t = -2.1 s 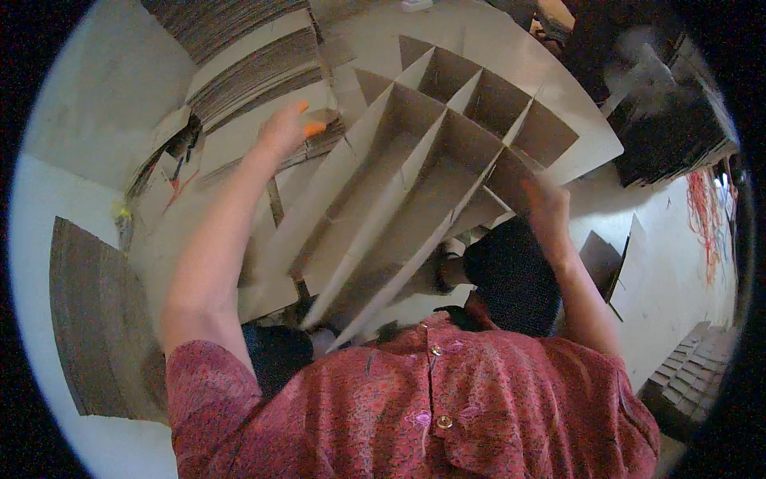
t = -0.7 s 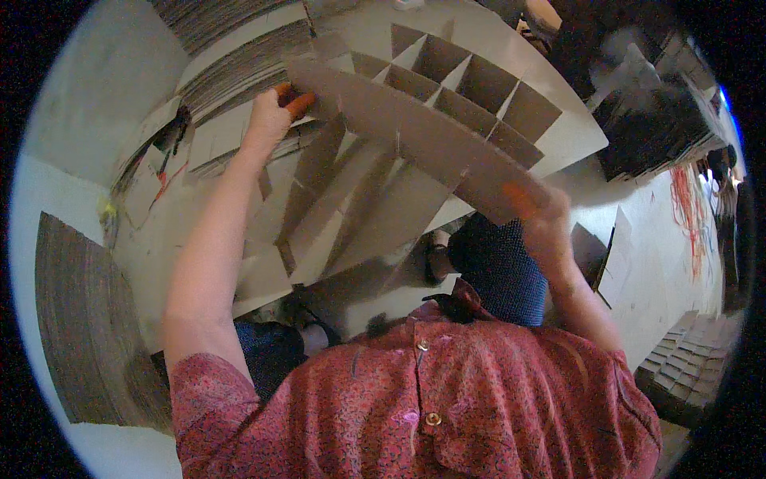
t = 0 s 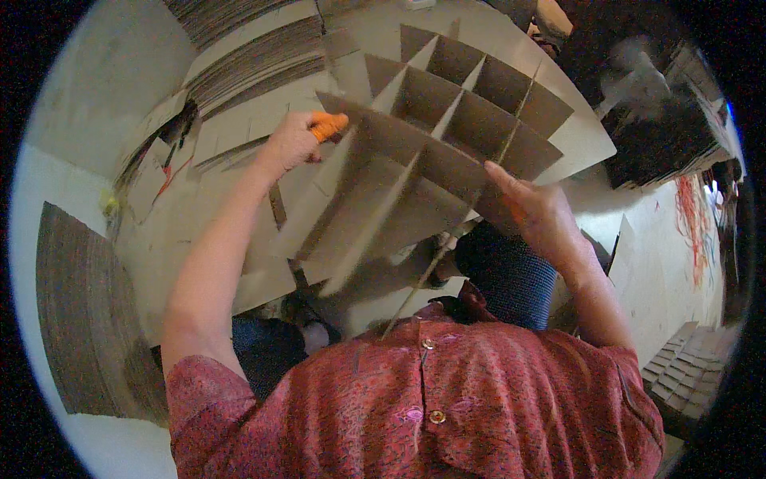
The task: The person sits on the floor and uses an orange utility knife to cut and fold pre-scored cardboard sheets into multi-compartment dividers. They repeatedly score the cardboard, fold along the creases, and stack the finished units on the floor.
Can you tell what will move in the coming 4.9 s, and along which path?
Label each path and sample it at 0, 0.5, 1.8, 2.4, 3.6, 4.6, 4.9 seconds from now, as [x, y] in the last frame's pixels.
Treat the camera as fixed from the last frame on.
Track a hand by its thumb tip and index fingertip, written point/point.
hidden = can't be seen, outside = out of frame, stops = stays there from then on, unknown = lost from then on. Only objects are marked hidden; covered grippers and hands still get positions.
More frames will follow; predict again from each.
cardboard grid divider: [437, 150] [431, 142] [425, 148] [425, 148] [438, 167] [445, 171] [540, 189]
short slotted cardboard strip: [251, 129] [252, 129] [392, 187] [393, 175] [423, 217] hidden hidden
left hand: [339, 130]/[333, 118] [283, 107]/[284, 100] [269, 133]/[266, 120] [267, 148]/[266, 140] [395, 280]/[388, 273] [411, 209]/[419, 182] [392, 191]/[378, 157]
right hand: [507, 203]/[492, 165] [515, 174]/[508, 139] [534, 234]/[532, 223] [505, 200]/[500, 185] [508, 235]/[501, 229] [449, 222]/[454, 184] [573, 242]/[574, 210]

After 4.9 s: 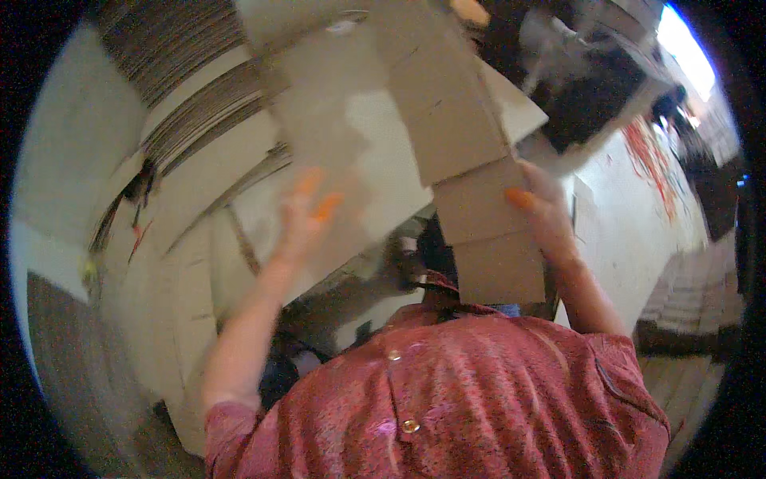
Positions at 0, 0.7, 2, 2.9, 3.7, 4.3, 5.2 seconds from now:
cardboard grid divider: [464, 156] [561, 256] [557, 189] stops
cardboard grid divider: hidden hidden [254, 169] [271, 213] [285, 216] [284, 227] [306, 219]
long slotted cardboard strip: hidden hidden [159, 316] [169, 289] [273, 315] [240, 305] [266, 282]
long slotted cardboard strip: hidden hidden hidden hidden [166, 308] [171, 304] [237, 306]
left hand: [338, 199]/[319, 173] [208, 179]/[202, 181] [281, 236]/[273, 241] [186, 290]/[175, 294] [284, 232]/[278, 237] [199, 260]/[176, 258] [240, 216]/[232, 221]
right hand: [512, 195]/[504, 166] [540, 303]/[547, 302] [353, 167]/[346, 160] [314, 192]/[303, 179] [341, 199]/[318, 183] [325, 199]/[300, 184] [381, 192]/[346, 169]

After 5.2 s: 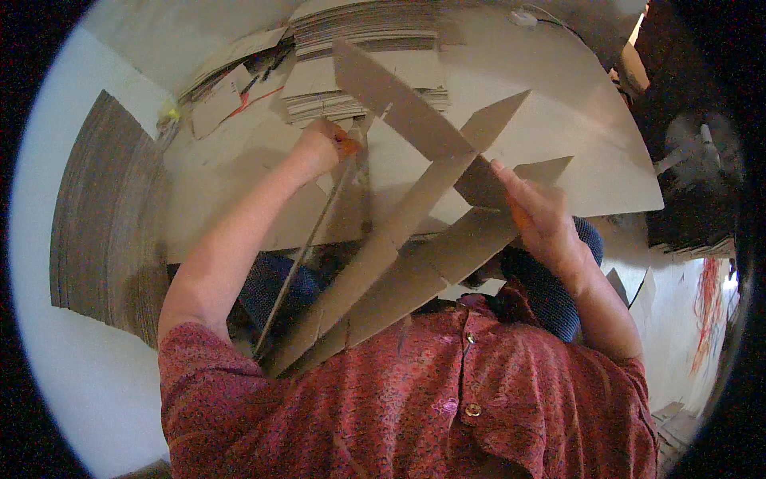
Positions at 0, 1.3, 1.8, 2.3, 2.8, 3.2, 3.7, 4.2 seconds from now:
cardboard grid divider: [437, 192] [527, 139] [524, 165] [524, 165] [524, 165] [524, 165] [525, 166] [529, 176]
short slotted cardboard strip: [365, 72] [358, 79] [541, 65] [567, 108] [567, 112] [550, 112] [533, 134] [539, 142]
left hand: [359, 148]/[346, 149] [389, 75]/[390, 69] [523, 129]/[524, 99] [397, 152]/[396, 144] [387, 150]/[385, 143] [387, 149]/[385, 142] [390, 143]/[388, 131] [488, 158]/[479, 151]
right hand: [514, 205]/[497, 165] [579, 102]/[580, 84] [616, 115]/[601, 107] [626, 188]/[624, 180] [620, 200]/[618, 189] [610, 192]/[609, 181] [588, 210]/[585, 206] [582, 221]/[579, 214]

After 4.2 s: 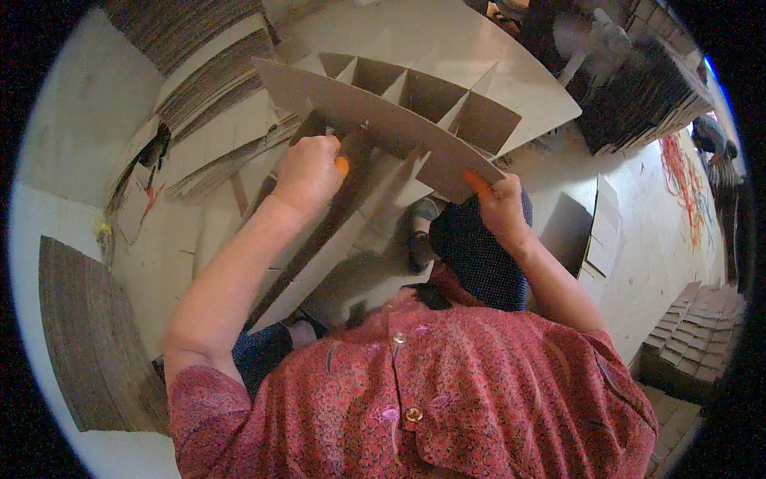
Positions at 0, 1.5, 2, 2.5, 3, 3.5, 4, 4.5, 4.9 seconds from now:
cardboard grid divider: [383, 162] [357, 137] [338, 145] [338, 145] [358, 136] [365, 131] [354, 133] [348, 133] [354, 122]
short slotted cardboard strip: [227, 141] [226, 136] [264, 103] [333, 107] [346, 134] [339, 133] [316, 137] [310, 129] hidden
left hand: [340, 162]/[330, 160] [257, 128]/[256, 122] [272, 105]/[275, 84] [247, 103]/[243, 98] [270, 127]/[267, 127] [334, 185]/[318, 173] [315, 187]/[303, 179] [277, 155]/[268, 152] [257, 139]/[250, 124]
right hand: [468, 175]/[464, 169] [457, 113]/[446, 83] [391, 72]/[375, 74] [458, 133]/[456, 125] [445, 163]/[443, 155] [440, 178]/[438, 171] [416, 162]/[381, 121] [424, 149]/[383, 123] [436, 128]/[403, 107]

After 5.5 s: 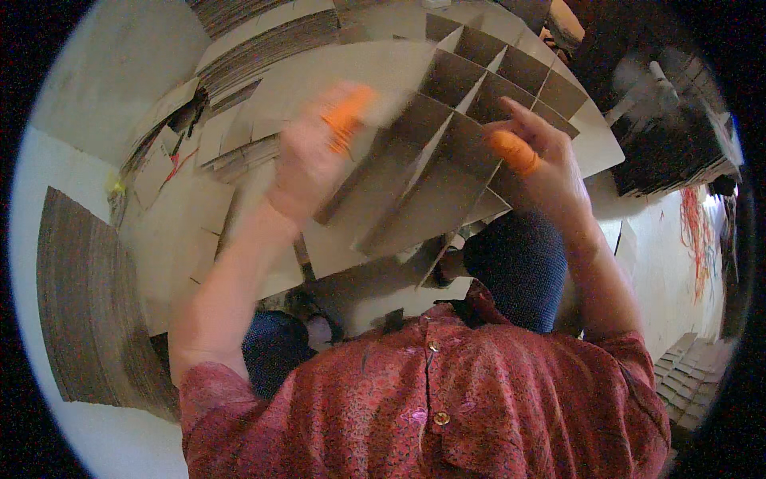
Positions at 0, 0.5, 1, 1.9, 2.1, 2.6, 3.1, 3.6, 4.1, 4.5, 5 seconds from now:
cardboard grid divider: [455, 132] [455, 132] [455, 132] [444, 143] [444, 141] [439, 143] [436, 145] [487, 149] [653, 214] [615, 310] [595, 249]
short slotted cardboard strip: [335, 90] [424, 146] [424, 153] [409, 174] [415, 175] [387, 177] hidden hidden hidden hidden hidden
left hand: [356, 123]/[366, 98] [295, 99]/[291, 89] [296, 111]/[296, 103] [422, 260]/[408, 239] [380, 224]/[363, 198] [363, 222]/[359, 209] [326, 189]/[303, 168] [407, 188]/[423, 169] [311, 133]/[305, 108] [289, 106]/[291, 99] [373, 198]/[384, 170]
right hand: [504, 140]/[502, 109] [544, 205]/[540, 192] [537, 209]/[533, 209] [504, 230]/[502, 225] [509, 241]/[515, 208] [474, 203]/[438, 163] [447, 211]/[430, 173] [480, 182]/[493, 152] [668, 240]/[682, 207] [585, 354]/[597, 349] [506, 204]/[493, 191]

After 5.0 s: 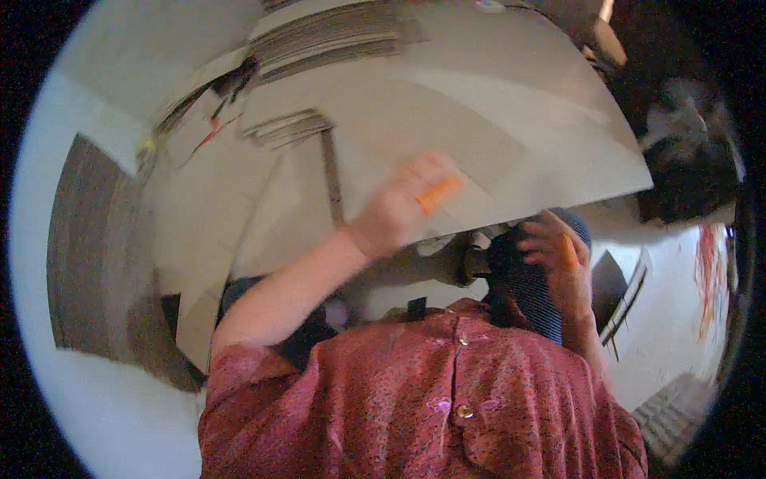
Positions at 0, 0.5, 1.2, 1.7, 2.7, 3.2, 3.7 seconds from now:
cardboard grid divider: [401, 138] [409, 172] [372, 164] [363, 170] [390, 174] [403, 188] [395, 203]
long slotted cardboard strip: [215, 239] [222, 224] [353, 312] [349, 307] [384, 350] [373, 325] hidden
long slotted cardboard strip: hidden hidden [241, 225] [240, 229] [325, 305] [343, 278] [320, 299]
left hand: [431, 204]/[449, 179] [246, 216]/[238, 217] [404, 222]/[396, 212] [265, 199]/[259, 189] [376, 215]/[376, 211] [385, 199]/[385, 196] [241, 225]/[226, 223]
right hand: [554, 233]/[544, 218] [490, 220]/[485, 221] [469, 204]/[468, 204] [416, 175]/[412, 153] [470, 204]/[462, 189] [470, 196]/[469, 196] [446, 192]/[420, 153]

